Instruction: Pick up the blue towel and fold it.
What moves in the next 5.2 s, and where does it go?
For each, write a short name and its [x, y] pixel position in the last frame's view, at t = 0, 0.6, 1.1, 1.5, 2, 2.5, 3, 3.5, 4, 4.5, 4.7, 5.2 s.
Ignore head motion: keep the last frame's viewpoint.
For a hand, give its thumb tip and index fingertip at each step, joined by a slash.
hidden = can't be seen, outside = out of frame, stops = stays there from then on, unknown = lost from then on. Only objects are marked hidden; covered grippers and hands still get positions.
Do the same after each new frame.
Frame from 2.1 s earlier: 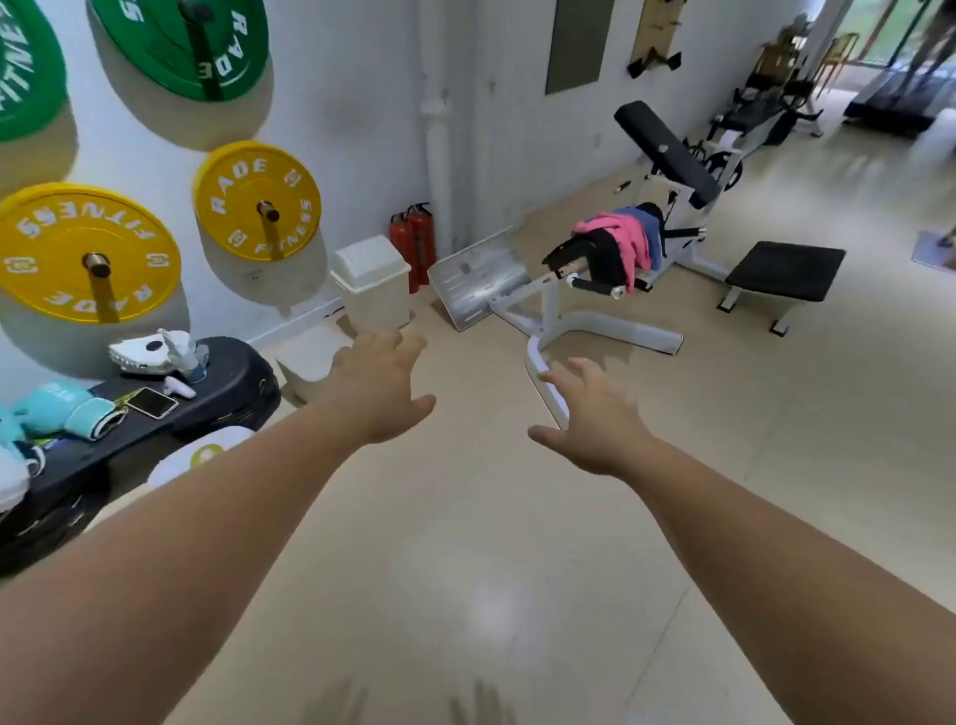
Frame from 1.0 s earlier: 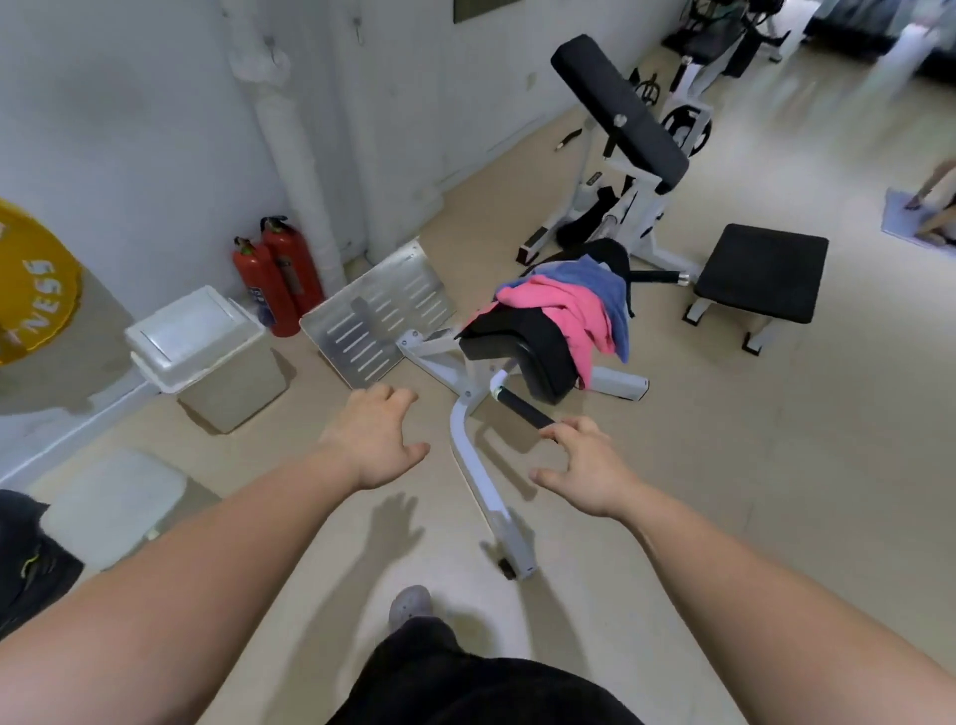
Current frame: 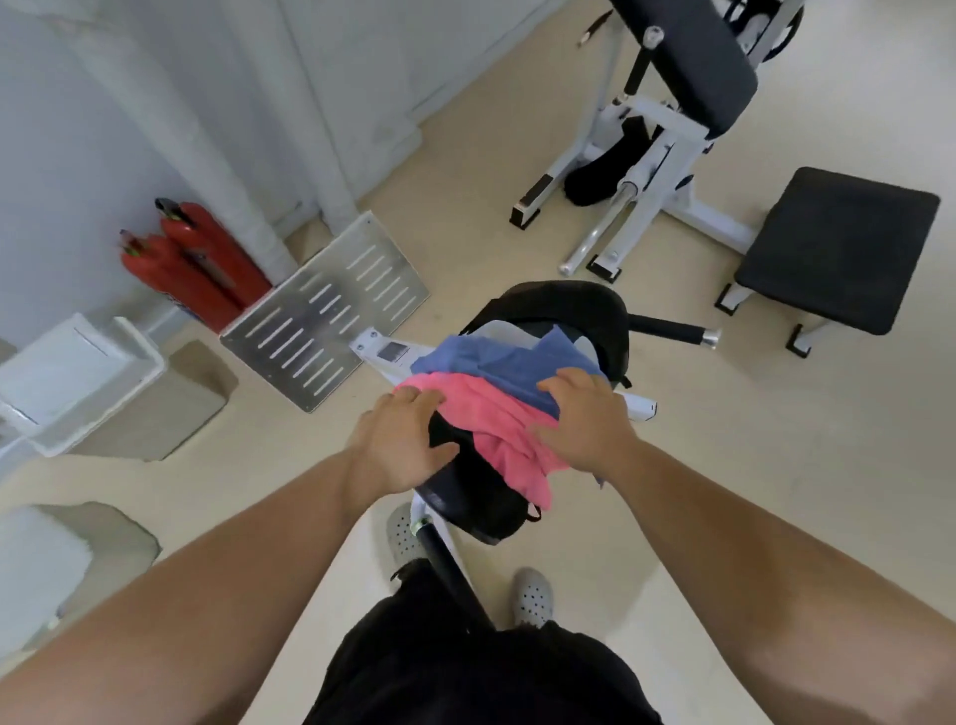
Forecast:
blue towel: [505, 363] [486, 346] [502, 347] [536, 359] [554, 354] [679, 346] [593, 366] [134, 523] outside outside outside outside
left hand: [456, 446]/[444, 398] [476, 384]/[489, 372] [504, 359]/[510, 339] [524, 355]/[535, 356] [475, 268]/[484, 278] [566, 208]/[561, 220] [330, 397]/[339, 407] [43, 369]/[65, 403] outside outside outside outside
right hand: [529, 421]/[542, 383] [521, 368]/[513, 356] [528, 357]/[536, 376] [569, 345]/[574, 356] [625, 329]/[638, 328] [890, 132]/[858, 191] [934, 69]/[933, 99] [230, 367]/[193, 334] outside outside outside outside

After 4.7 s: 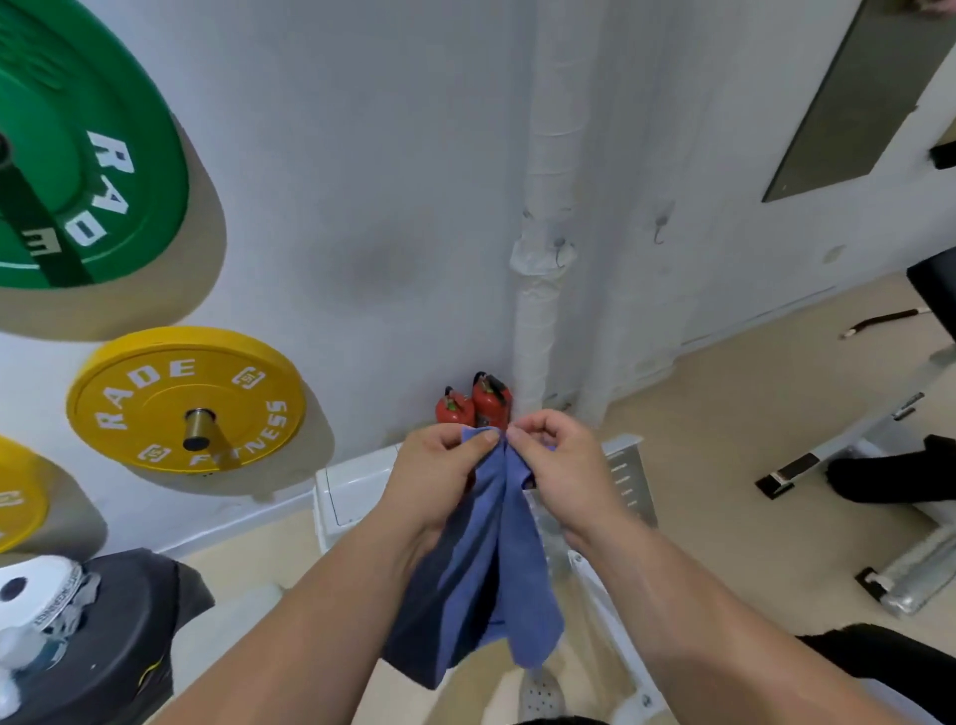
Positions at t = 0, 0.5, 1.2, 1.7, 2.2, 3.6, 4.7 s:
blue towel: [481, 561] [516, 343] [503, 285] [537, 263] [573, 223] [620, 281] [634, 262]
left hand: [495, 430]/[499, 450] [502, 317]/[524, 326] [515, 245]/[519, 259] [540, 220]/[549, 230] [559, 151]/[571, 159] [558, 227]/[557, 252] [624, 228]/[637, 236]
right hand: [511, 433]/[508, 435] [522, 331]/[517, 325] [527, 250]/[525, 250] [546, 234]/[552, 229] [589, 235]/[596, 244] [674, 236]/[677, 242] [626, 233]/[636, 222]

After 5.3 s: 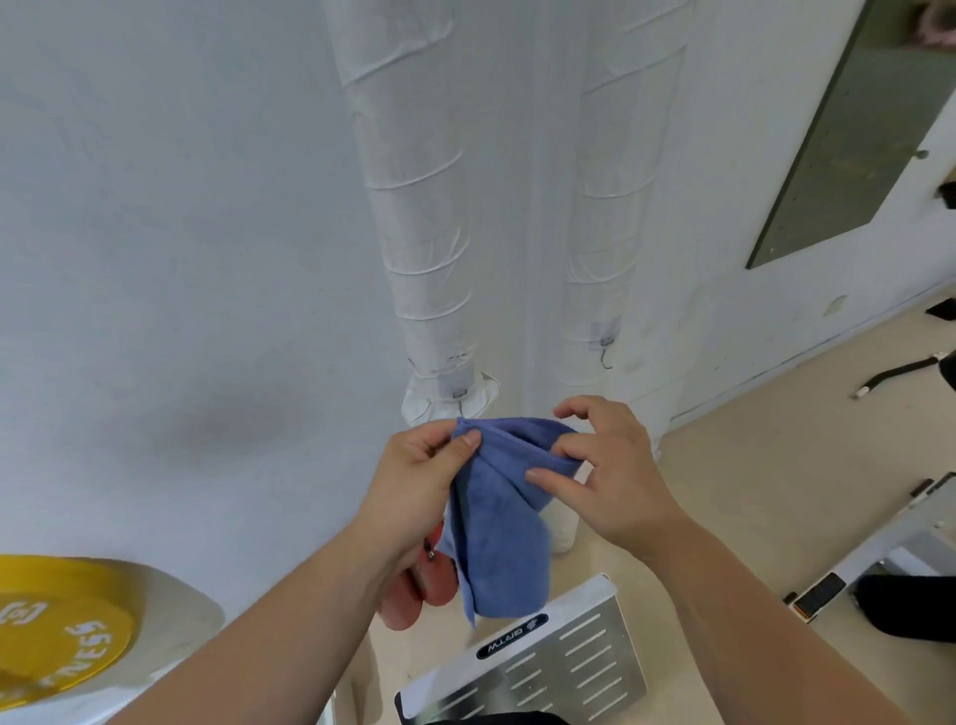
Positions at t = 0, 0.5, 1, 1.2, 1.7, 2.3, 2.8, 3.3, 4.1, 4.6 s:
blue towel: [500, 508] [545, 408] [567, 472] [551, 442] [508, 418] [513, 490] [535, 521] [517, 516] [528, 491] [489, 433]
left hand: [471, 432]/[495, 433] [463, 372]/[478, 311] [503, 383]/[559, 398] [506, 363]/[575, 365] [420, 335]/[483, 311] [396, 456]/[439, 402] [537, 514]/[546, 470] [480, 501]/[526, 469] [482, 472]/[430, 403] [469, 455]/[464, 402]
right hand: [533, 473]/[556, 479] [595, 339]/[615, 318] [599, 338]/[607, 323] [609, 375]/[621, 372] [571, 480]/[553, 463] [615, 523]/[597, 494] [546, 500]/[544, 468] [535, 484]/[553, 423] [573, 434]/[591, 385] [521, 434]/[510, 389]

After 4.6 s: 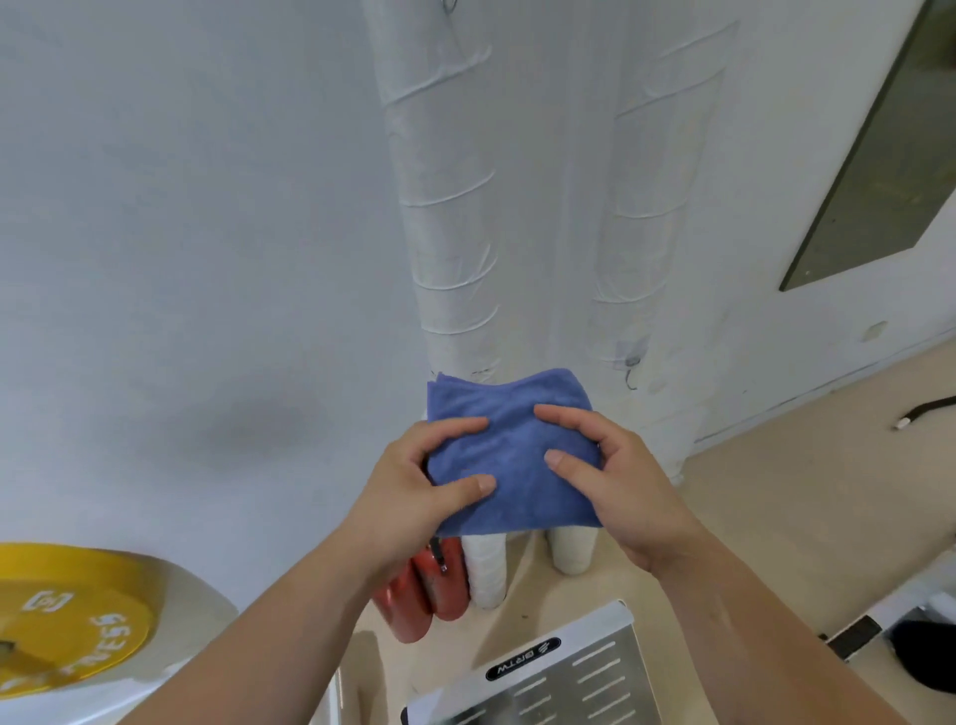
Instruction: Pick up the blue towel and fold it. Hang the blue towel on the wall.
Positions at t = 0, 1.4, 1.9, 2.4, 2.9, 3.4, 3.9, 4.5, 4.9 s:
blue towel: [511, 453] [441, 280] [702, 131] outside outside outside outside stops
left hand: [491, 475]/[488, 421] [394, 270]/[397, 265] [682, 153]/[685, 101] outside outside outside outside outside outside
right hand: [544, 455]/[535, 409] [482, 265]/[447, 268] [742, 142]/[749, 87] outside outside outside outside outside outside

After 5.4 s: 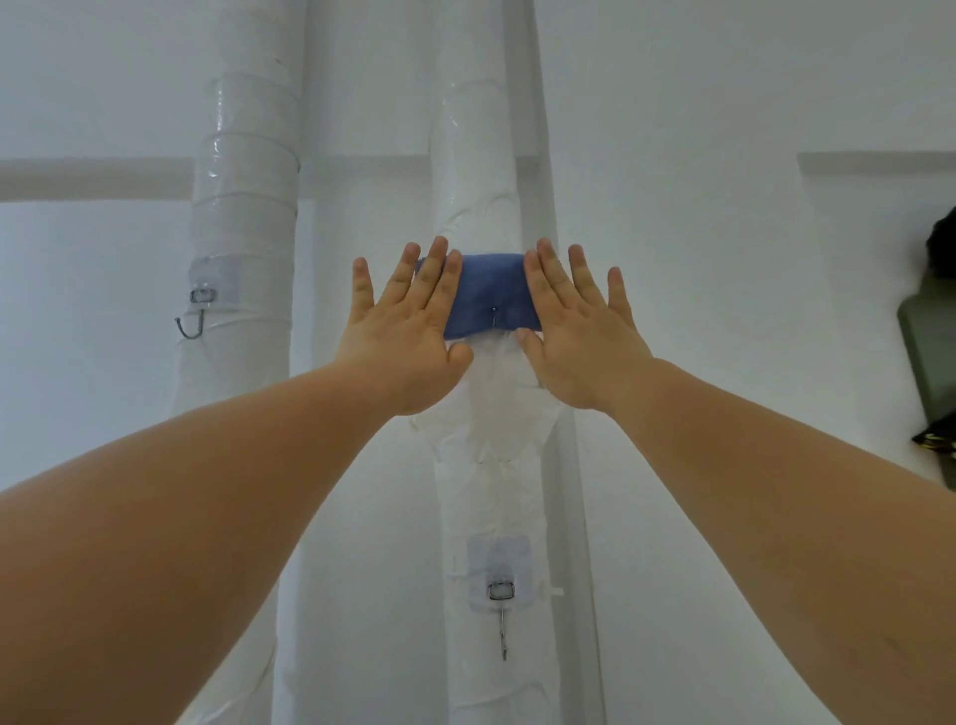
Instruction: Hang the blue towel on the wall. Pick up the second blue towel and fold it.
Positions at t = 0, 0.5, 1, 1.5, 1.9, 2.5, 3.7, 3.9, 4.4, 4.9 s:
left hand: [464, 331]/[449, 247] [399, 440]/[369, 339] outside/[298, 596] outside outside unknown
right hand: [522, 319]/[539, 251] [476, 397]/[506, 320] [345, 688]/[385, 584] outside unknown

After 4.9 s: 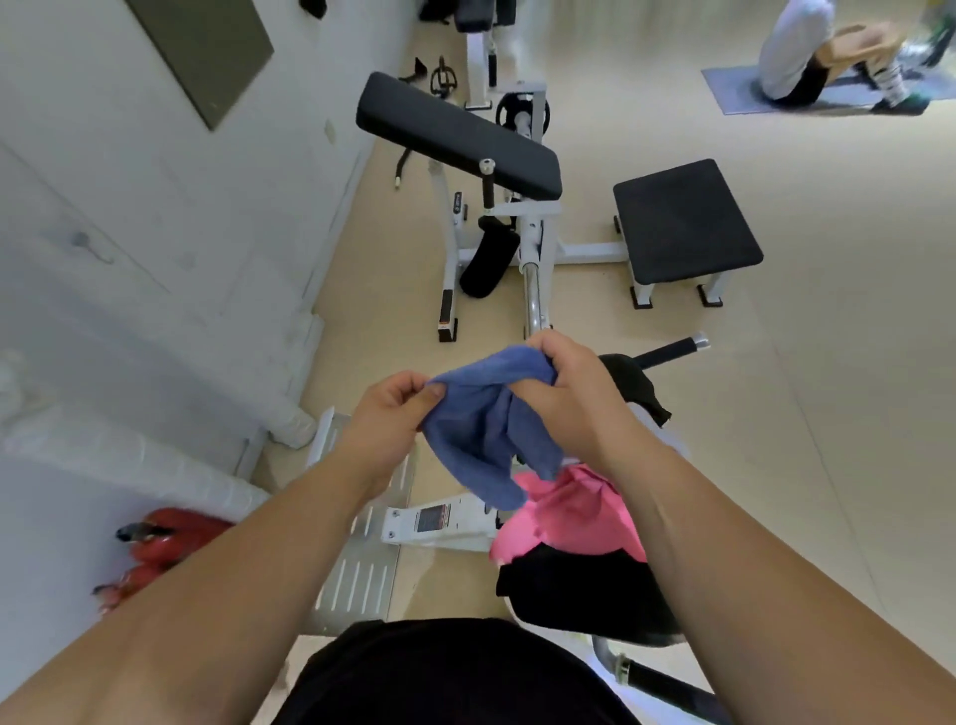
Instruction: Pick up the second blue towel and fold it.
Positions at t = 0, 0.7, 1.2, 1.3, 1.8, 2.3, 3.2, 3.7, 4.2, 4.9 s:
blue towel: [485, 422] [45, 521] outside outside outside outside outside outside outside outside
left hand: [438, 389]/[439, 403] [61, 426]/[59, 435] outside/[6, 543] outside outside outside outside outside outside outside
right hand: [522, 377]/[522, 377] [260, 467]/[282, 457] [158, 448]/[139, 434] [85, 469]/[61, 435] outside outside outside outside outside [11, 479]/[22, 477]

